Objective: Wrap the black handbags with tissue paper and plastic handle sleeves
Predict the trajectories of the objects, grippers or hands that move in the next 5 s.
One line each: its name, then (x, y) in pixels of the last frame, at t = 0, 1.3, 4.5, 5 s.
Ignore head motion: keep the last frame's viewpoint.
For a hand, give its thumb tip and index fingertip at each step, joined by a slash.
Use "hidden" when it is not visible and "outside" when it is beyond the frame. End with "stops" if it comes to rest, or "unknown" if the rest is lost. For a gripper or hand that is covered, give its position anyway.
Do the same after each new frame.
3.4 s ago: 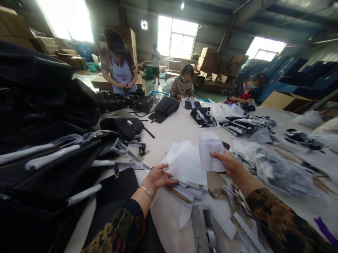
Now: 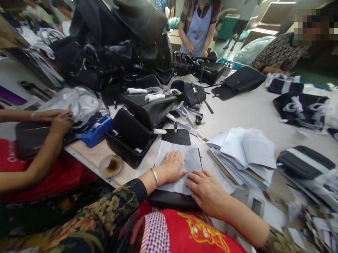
rolled white tissue strip: hidden hidden (239, 146) (171, 145)
left hand: (188, 172)/(186, 159) (179, 156)/(176, 147) (187, 167)/(184, 154) (185, 167)/(181, 156)
right hand: (191, 193)/(186, 185) (181, 155)/(186, 151) (235, 166)/(232, 157) (181, 148)/(178, 148)

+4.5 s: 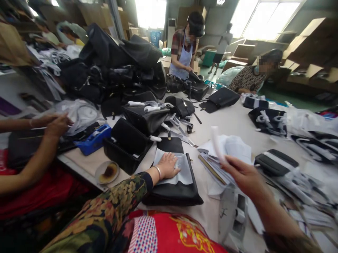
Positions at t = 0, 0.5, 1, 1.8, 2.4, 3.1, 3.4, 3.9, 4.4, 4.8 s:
white tissue paper sheet: (175, 169) (174, 169) (173, 171) (175, 171) (175, 172) (175, 172) (177, 173) (183, 178) (182, 178) (175, 180)
rolled white tissue strip: (218, 144) (165, 152) (159, 152) (177, 152) (174, 154) hidden hidden hidden hidden hidden
left hand: (180, 171)/(178, 159) (179, 169)/(175, 160) (177, 162)/(175, 157) (174, 161)/(173, 154) (174, 161)/(173, 154) (174, 161)/(173, 154) (175, 162)/(174, 156) (181, 166)/(180, 161) (181, 166)/(181, 160) (176, 172)/(181, 160)
right hand: (216, 160)/(214, 154) (175, 154)/(172, 154) (174, 155)/(172, 157) (183, 146)/(181, 144) (178, 158)/(175, 154) (178, 144)/(178, 145) (183, 151)/(183, 152) (192, 161)/(190, 161) unknown

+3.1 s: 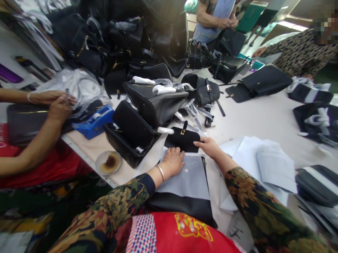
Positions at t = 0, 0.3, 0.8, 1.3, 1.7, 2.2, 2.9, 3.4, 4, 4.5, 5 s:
black flap handbag with gold buckle: (182, 179) (183, 183) (189, 188) (185, 190) (182, 191) (188, 191) (187, 192) (186, 190) (187, 189) (187, 189) (191, 190)
white tissue paper sheet: (185, 176) (187, 177) (193, 184) (192, 185) (184, 189) (189, 187) (188, 185) (187, 184) (187, 185) (186, 186) (190, 187)
left hand: (186, 163)/(185, 153) (187, 164)/(185, 155) (193, 170)/(192, 163) (194, 170)/(193, 162) (187, 179)/(195, 166) (193, 225)/(197, 210) (169, 183)/(166, 185) (164, 178)/(164, 181) (179, 175)/(169, 168) (179, 174)/(174, 171) (183, 179)/(191, 181)
right hand: (193, 143)/(193, 143) (199, 153)/(199, 153) (209, 169)/(206, 167) unknown

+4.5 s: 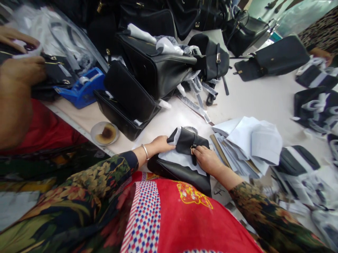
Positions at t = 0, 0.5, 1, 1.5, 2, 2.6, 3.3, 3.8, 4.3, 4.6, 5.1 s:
black flap handbag with gold buckle: (182, 160) (186, 160) (188, 159) (188, 160) (188, 161) (191, 162) (188, 159) (185, 159) (183, 160) (187, 162) (187, 161)
white tissue paper sheet: (182, 157) (187, 157) (190, 156) (191, 158) (190, 162) (193, 159) (189, 154) (186, 154) (185, 159) (188, 161) (188, 154)
left hand: (175, 147)/(171, 145) (181, 151)/(187, 152) (179, 151)/(188, 150) (178, 149)/(186, 151) (193, 153)/(201, 142) (201, 148)/(204, 148) (202, 138)/(199, 138) (199, 138)/(198, 138) unknown
right hand: (196, 155)/(191, 151) (195, 160)/(195, 148) (199, 154)/(195, 148) (203, 155)/(198, 151) (197, 155)/(193, 150) (206, 162)/(206, 153) (206, 145)/(209, 141) (204, 142)/(204, 142) (204, 142)/(201, 144) (200, 153)/(198, 141) (199, 147)/(196, 145)

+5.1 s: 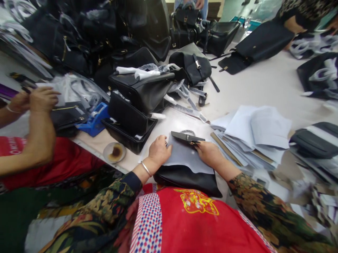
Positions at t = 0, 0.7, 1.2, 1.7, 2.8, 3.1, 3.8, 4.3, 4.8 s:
white tissue paper sheet: (187, 156) (189, 157) (186, 159) (184, 156) (190, 149) (186, 152) (191, 158) (184, 159) (183, 160)
left hand: (170, 146)/(168, 141) (178, 144)/(171, 142) (174, 142)/(174, 143) (171, 142)/(168, 148) (201, 173)/(208, 163) (201, 174)/(207, 165) (188, 161)/(192, 150) (176, 150)/(178, 150) (179, 149)/(180, 139)
right hand: (197, 147)/(195, 146) (197, 144)/(195, 143) (192, 149)/(189, 141) (199, 143)/(197, 144) (201, 139)/(199, 139) (197, 151)/(191, 141) (198, 147)/(193, 145) (200, 152)/(192, 149) (194, 155)/(192, 155)

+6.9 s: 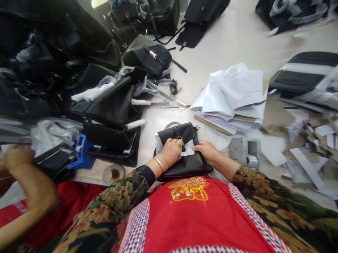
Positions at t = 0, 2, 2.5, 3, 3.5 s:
black flap handbag with gold buckle: (181, 153) (171, 155) (176, 154) stops
white tissue paper sheet: (185, 149) (156, 154) (172, 154) stops
left hand: (181, 148)/(182, 147) (146, 137)/(155, 141) (152, 137)/(156, 142) unknown
right hand: (193, 150)/(193, 148) (200, 169)/(198, 173) unknown

